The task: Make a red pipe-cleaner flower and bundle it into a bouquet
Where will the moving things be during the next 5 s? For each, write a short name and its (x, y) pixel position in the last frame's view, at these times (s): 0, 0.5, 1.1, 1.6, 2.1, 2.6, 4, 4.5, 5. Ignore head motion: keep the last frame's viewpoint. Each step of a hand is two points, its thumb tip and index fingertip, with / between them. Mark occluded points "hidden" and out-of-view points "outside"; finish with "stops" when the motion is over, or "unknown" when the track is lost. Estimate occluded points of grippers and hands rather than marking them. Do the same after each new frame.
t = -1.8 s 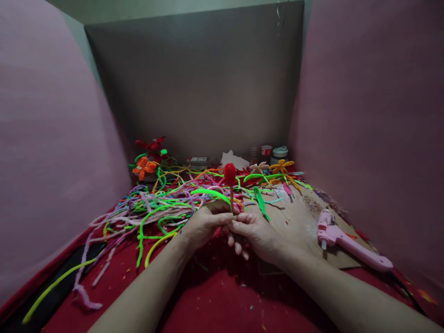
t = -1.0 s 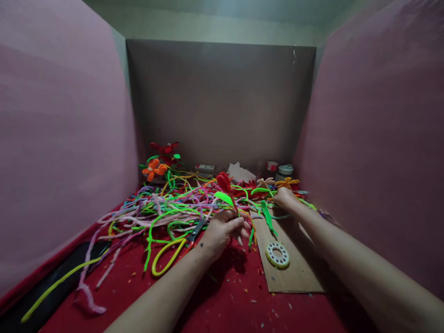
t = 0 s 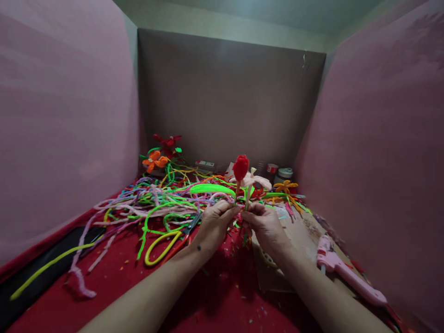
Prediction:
red pipe-cleaner tulip: (240, 172) (242, 175) (248, 175) (245, 177) (251, 180) (240, 170) (218, 163) (214, 163) (227, 167)
pale pink pipe-cleaner flower: (255, 182) (252, 184) (254, 184) (249, 189) (249, 195) (243, 188) (227, 178) (222, 176) (230, 180)
yellow pipe-cleaner flower: (285, 187) (285, 187) (285, 187) (285, 187) (285, 187) (285, 187) (300, 168) (281, 163) (262, 181)
left hand: (240, 208)/(236, 223) (241, 213)/(242, 219) (243, 215)/(241, 224) (242, 215)/(241, 226) (245, 218)/(242, 225) (244, 213)/(241, 221) (236, 205)/(231, 214) (236, 203)/(228, 214) (242, 208)/(231, 221)
right hand: (242, 214)/(245, 213) (239, 215)/(243, 216) (238, 217)/(242, 217) (236, 221)/(240, 222) (237, 224)/(238, 228) (232, 227)/(232, 235) (298, 181)/(302, 179) (265, 190)/(263, 192) (250, 207)/(251, 214)

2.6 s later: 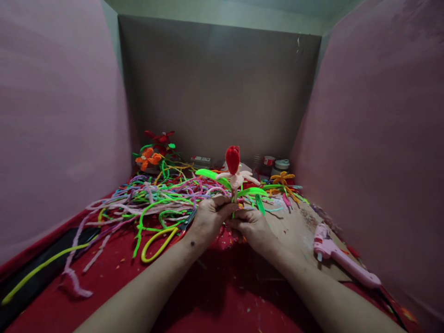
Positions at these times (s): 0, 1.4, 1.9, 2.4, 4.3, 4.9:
red pipe-cleaner tulip: (233, 163) (211, 156) (206, 157) (219, 160) (245, 167) (250, 166)
pale pink pipe-cleaner flower: (237, 180) (222, 171) (218, 169) (225, 173) (231, 183) (234, 180)
yellow pipe-cleaner flower: (282, 178) (295, 159) (267, 153) (247, 174) (249, 187) (253, 186)
left hand: (238, 206)/(236, 214) (231, 198)/(226, 208) (230, 196)/(223, 208) (236, 202)/(226, 214) (239, 212)/(241, 215) (240, 209)/(240, 210)
right hand: (227, 221)/(227, 228) (294, 172)/(298, 170) (259, 182)/(258, 184) (245, 200)/(246, 207) (238, 209)/(237, 207) (240, 210)/(237, 208)

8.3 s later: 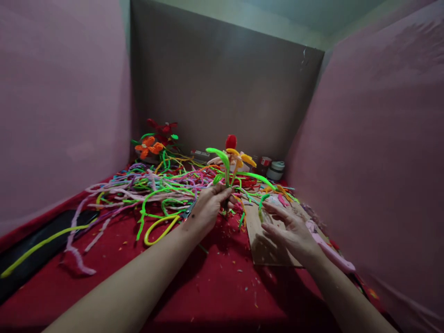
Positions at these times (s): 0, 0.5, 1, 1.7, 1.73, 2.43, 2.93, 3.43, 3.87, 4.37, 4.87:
red pipe-cleaner tulip: (231, 144) (222, 141) (221, 140) (207, 141) (208, 139) (245, 147) (229, 148) (232, 145) (242, 139) (244, 153) (262, 162)
pale pink pipe-cleaner flower: (223, 161) (214, 162) (214, 161) (208, 159) (208, 158) (244, 166) (230, 165) (235, 165) (239, 160) (231, 168) (244, 172)
yellow pipe-cleaner flower: (240, 157) (234, 154) (234, 154) (222, 151) (223, 150) (254, 164) (241, 160) (244, 159) (257, 160) (251, 168) (267, 182)
tape roll with white perforated core: (264, 218) (245, 202) (244, 207) (246, 218) (246, 218) (250, 216) (251, 215) (254, 219) (259, 226) (260, 216) (259, 216)
left hand: (235, 190)/(234, 196) (235, 187)/(236, 187) (234, 187)/(234, 189) (229, 184)/(228, 186) (228, 184)/(227, 186) (242, 196)/(245, 198) (239, 194)/(240, 195) (241, 194)/(240, 195) (243, 198)/(241, 201) (241, 196)/(240, 201) (251, 206)/(246, 212)
right hand: (264, 223)/(262, 205) (244, 200)/(241, 192) (243, 203)/(238, 200) (248, 211)/(239, 209) (248, 211)/(239, 209) (246, 200)/(236, 205) (246, 205)/(241, 205) (249, 209)/(244, 205) (254, 217)/(248, 213) (250, 206)/(251, 209) (247, 205)/(248, 209)

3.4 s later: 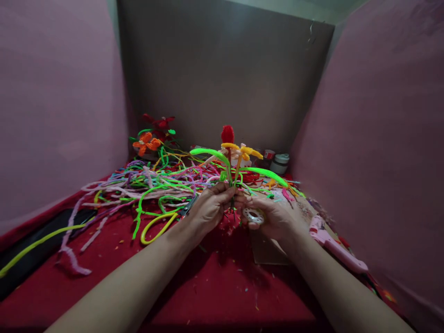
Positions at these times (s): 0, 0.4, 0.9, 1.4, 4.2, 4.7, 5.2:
red pipe-cleaner tulip: (228, 137) (239, 129) (241, 145) (262, 154) (282, 156) (276, 153) (267, 152)
pale pink pipe-cleaner flower: (232, 158) (236, 153) (228, 162) (242, 166) (258, 164) (259, 167) (260, 170)
yellow pipe-cleaner flower: (242, 152) (256, 152) (250, 161) (268, 177) (285, 178) (277, 174) (267, 168)
tape roll with white perforated core: (253, 216) (259, 224) (260, 213) (258, 213) hidden hidden hidden
left hand: (240, 190)/(238, 190) (240, 194)/(239, 197) (239, 192)/(238, 197) (250, 203)/(245, 210) (247, 199)/(244, 197) (244, 203)/(250, 202) (242, 201)/(245, 203)
right hand: (249, 206)/(243, 201) (253, 214)/(247, 210) (249, 202)/(250, 206) (246, 201)/(247, 205) unknown

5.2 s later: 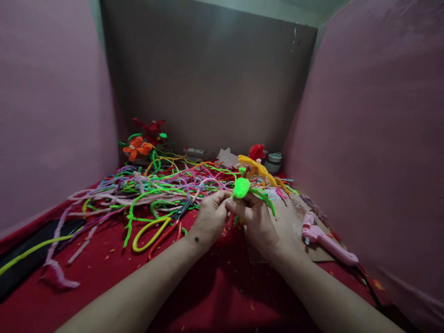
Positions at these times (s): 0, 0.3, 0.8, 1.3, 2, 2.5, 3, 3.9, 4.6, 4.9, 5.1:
red pipe-cleaner tulip: (257, 153) (256, 152) (261, 154) (261, 158) (267, 154) (264, 156) (258, 152) (249, 150) (249, 150) (255, 152) (252, 155)
pale pink pipe-cleaner flower: (251, 170) (253, 172) (252, 172) (251, 171) (251, 171) (253, 175) (246, 168) (238, 166) (249, 169) stops
yellow pipe-cleaner flower: (257, 168) (254, 165) (253, 164) (244, 163) (245, 158) (247, 161) (262, 167) (256, 170) (254, 163) (250, 164) (247, 166)
left hand: (235, 202)/(238, 204) (238, 198)/(235, 203) (240, 200)/(238, 206) (236, 202)/(234, 210) (239, 205)/(239, 209) (242, 206)/(243, 209) (242, 202)/(239, 213) (237, 203)/(235, 211) (239, 201)/(236, 213) (244, 203)/(245, 208) (243, 205)/(241, 214)
right hand: (233, 199)/(229, 204) (236, 200)/(232, 195) (239, 197)/(237, 201) (236, 197)/(236, 195) (239, 204)/(238, 201) (239, 201)/(239, 197) (239, 199)/(236, 198) (238, 197)/(239, 208) (240, 198)/(237, 205) (239, 196)/(236, 201) (240, 196)/(236, 201)

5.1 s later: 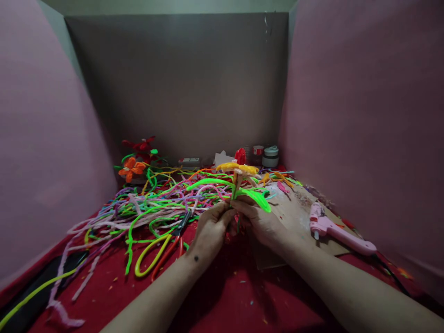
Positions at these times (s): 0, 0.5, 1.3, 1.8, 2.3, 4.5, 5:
red pipe-cleaner tulip: (240, 156) (244, 155) (252, 156) (242, 152) (239, 150) (237, 157) (240, 153)
yellow pipe-cleaner flower: (237, 168) (230, 165) (231, 164) (248, 167) (249, 166) (240, 168) (237, 166)

